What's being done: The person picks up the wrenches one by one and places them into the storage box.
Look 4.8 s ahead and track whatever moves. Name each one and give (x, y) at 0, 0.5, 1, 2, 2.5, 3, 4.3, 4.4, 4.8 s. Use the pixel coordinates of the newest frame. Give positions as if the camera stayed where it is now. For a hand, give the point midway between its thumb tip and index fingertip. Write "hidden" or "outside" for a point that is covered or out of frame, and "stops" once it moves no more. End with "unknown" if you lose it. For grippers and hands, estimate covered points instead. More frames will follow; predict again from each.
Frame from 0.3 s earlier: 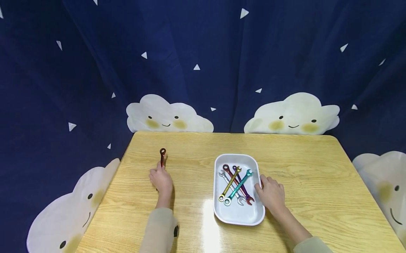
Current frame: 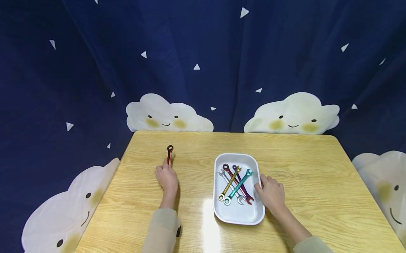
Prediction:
dark orange combination wrench: (168, 164) (181, 161) (195, 163) (217, 164) (226, 166) (234, 169) (234, 179) stops
left hand: (171, 161) (184, 159) (197, 160) (219, 162) (229, 164) (236, 168) (235, 177) (235, 178) (237, 180)

